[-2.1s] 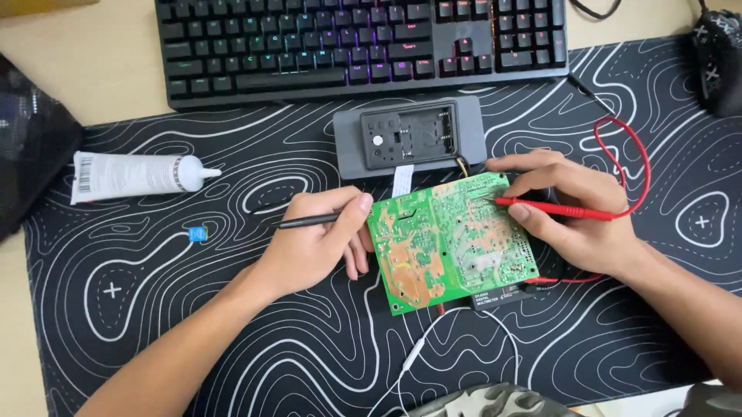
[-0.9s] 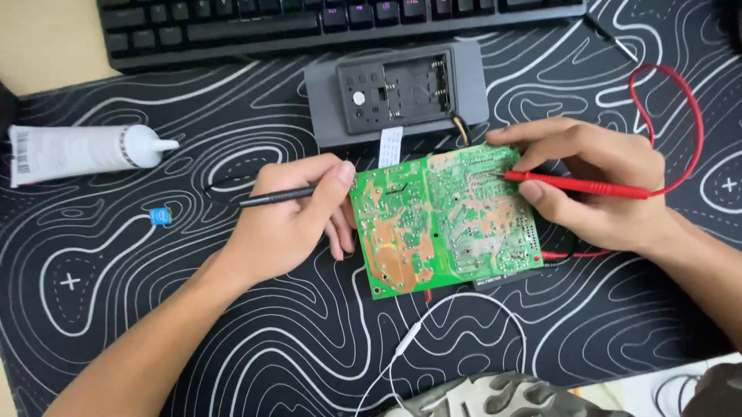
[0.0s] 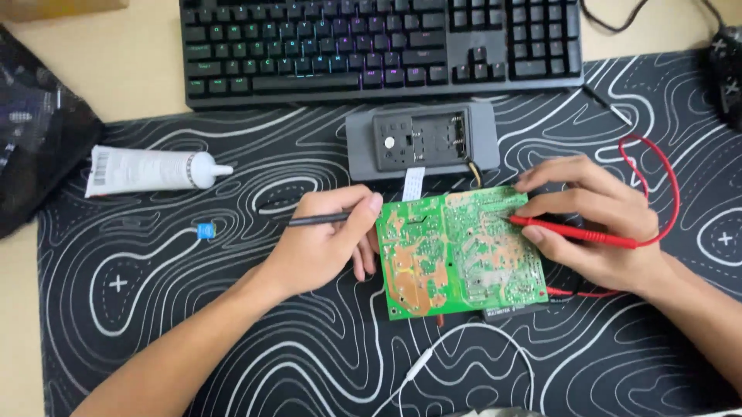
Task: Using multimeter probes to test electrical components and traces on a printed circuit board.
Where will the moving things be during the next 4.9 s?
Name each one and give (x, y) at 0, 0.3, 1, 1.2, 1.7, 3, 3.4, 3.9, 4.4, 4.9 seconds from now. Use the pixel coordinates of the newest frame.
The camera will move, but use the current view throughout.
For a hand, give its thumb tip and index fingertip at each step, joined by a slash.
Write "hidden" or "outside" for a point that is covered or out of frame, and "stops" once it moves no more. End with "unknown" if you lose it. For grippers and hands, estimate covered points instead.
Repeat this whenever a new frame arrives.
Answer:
red multimeter probe: (572, 232) (570, 240) (581, 238) (590, 231) (576, 231) (582, 225) (584, 224) (583, 223) (585, 220) (571, 206)
right hand: (525, 230)/(520, 216) (523, 236)/(518, 223) (534, 234)/(526, 226) (542, 224)/(538, 223) (530, 233)/(523, 223) (532, 228)/(525, 218) (534, 226)/(527, 218) (535, 221)/(528, 215) (533, 225)/(529, 205) (546, 212)/(536, 201)

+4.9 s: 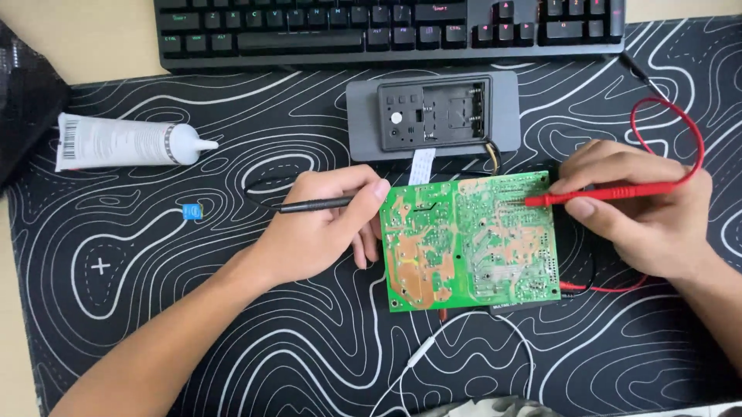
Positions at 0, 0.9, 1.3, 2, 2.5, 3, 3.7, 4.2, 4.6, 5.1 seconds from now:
red multimeter probe: (598, 193) (595, 187) (597, 189) (598, 211) (603, 215) (592, 208) (605, 211) (586, 216) (598, 210) (600, 207)
right hand: (568, 199)/(558, 187) (568, 189)/(555, 181) (560, 190)/(553, 178) (568, 215)/(559, 201) (566, 218)/(559, 199) (561, 215)/(549, 198) (574, 212)/(562, 198) (556, 221)/(551, 200) (565, 213)/(558, 198) (568, 212)/(555, 197)

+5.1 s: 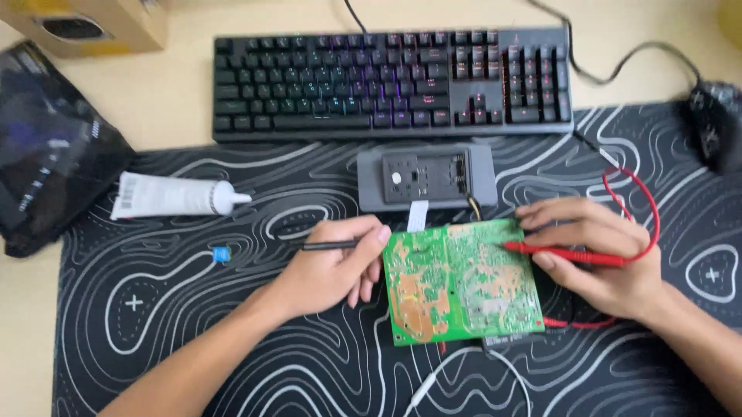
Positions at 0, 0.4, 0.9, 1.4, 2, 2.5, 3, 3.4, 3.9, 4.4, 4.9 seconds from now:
red multimeter probe: (563, 254) (579, 240) (562, 240) (571, 248) (569, 255) (564, 246) (568, 250) (573, 247) (570, 244) (572, 246) (551, 256)
right hand: (538, 258)/(528, 246) (554, 235)/(545, 236) (536, 243)/(523, 237) (540, 249)/(532, 242) (538, 258)/(530, 253) (534, 254)/(526, 248) (536, 254)/(529, 248) (542, 246)/(537, 242) (538, 250)/(528, 238) (541, 248)/(531, 238) (525, 260)/(513, 246)

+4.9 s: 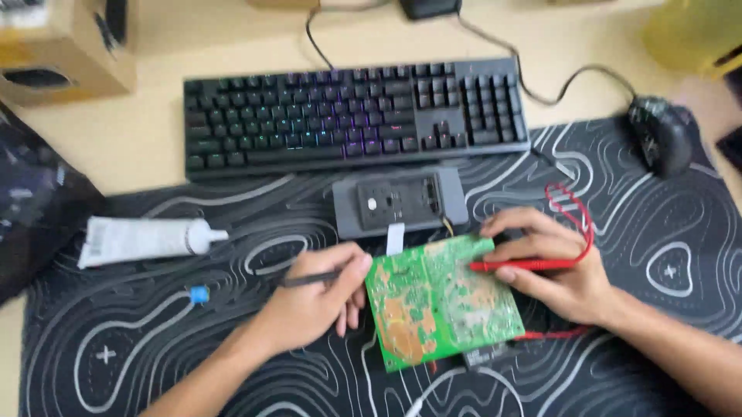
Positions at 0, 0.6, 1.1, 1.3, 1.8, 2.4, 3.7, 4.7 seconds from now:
red multimeter probe: (522, 265) (528, 275) (531, 266) (527, 260) (526, 260) (535, 254) (544, 248) (542, 261)
right hand: (499, 271)/(487, 259) (506, 277)/(491, 268) (508, 269)/(497, 259) (504, 263)/(491, 250) (508, 261)/(493, 253) (512, 255)/(503, 251) (520, 249)/(513, 252) (506, 266)/(509, 259)

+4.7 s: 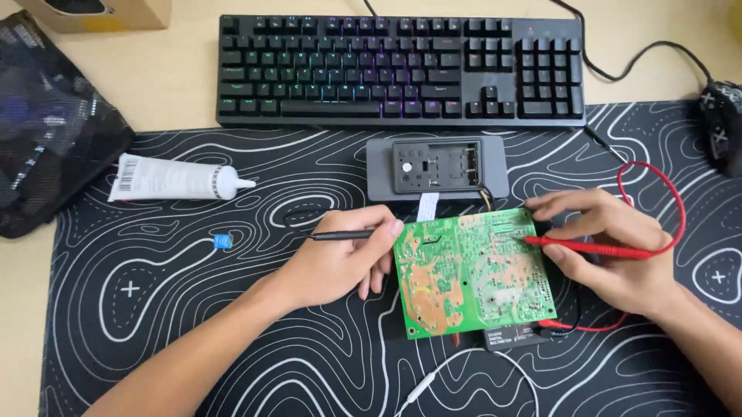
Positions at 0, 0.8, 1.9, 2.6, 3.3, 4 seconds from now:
red multimeter probe: (587, 247) (591, 242) (590, 225) (573, 254) (585, 265) (580, 266)
right hand: (545, 248)/(549, 241) (553, 237)/(549, 237) (555, 227)/(546, 230) (538, 253)/(532, 234) (546, 254)/(543, 249) (540, 255)/(537, 247)

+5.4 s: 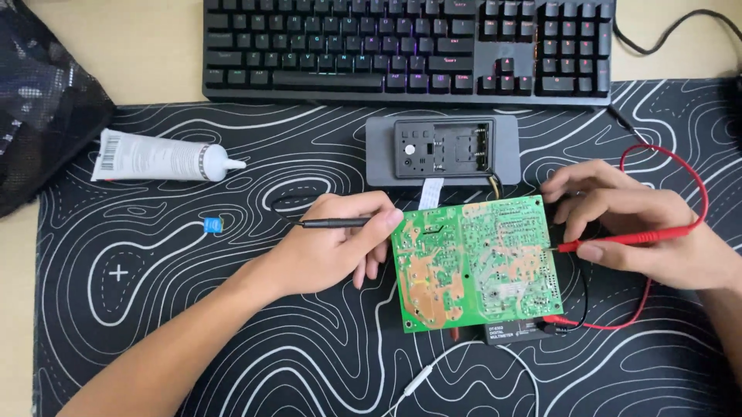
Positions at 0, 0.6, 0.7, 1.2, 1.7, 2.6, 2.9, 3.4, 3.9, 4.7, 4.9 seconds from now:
red multimeter probe: (623, 240) (597, 224) (590, 226) (571, 243) (587, 221) (598, 217) (605, 213) (601, 237) (588, 222) (577, 237) (604, 229)
black multimeter probe: (342, 222) (343, 224) (343, 225) (342, 222) (343, 222) (342, 230) (341, 222) (335, 235) (339, 229) stops
right hand: (578, 253)/(567, 252) (583, 237)/(564, 225) (579, 231)/(557, 227) (553, 259)/(537, 240) (566, 228)/(547, 227) (576, 212)/(562, 210) (577, 217)/(563, 211) (576, 236)/(562, 217) (565, 218)/(552, 211) (554, 242)/(540, 231) (573, 228)/(561, 227)

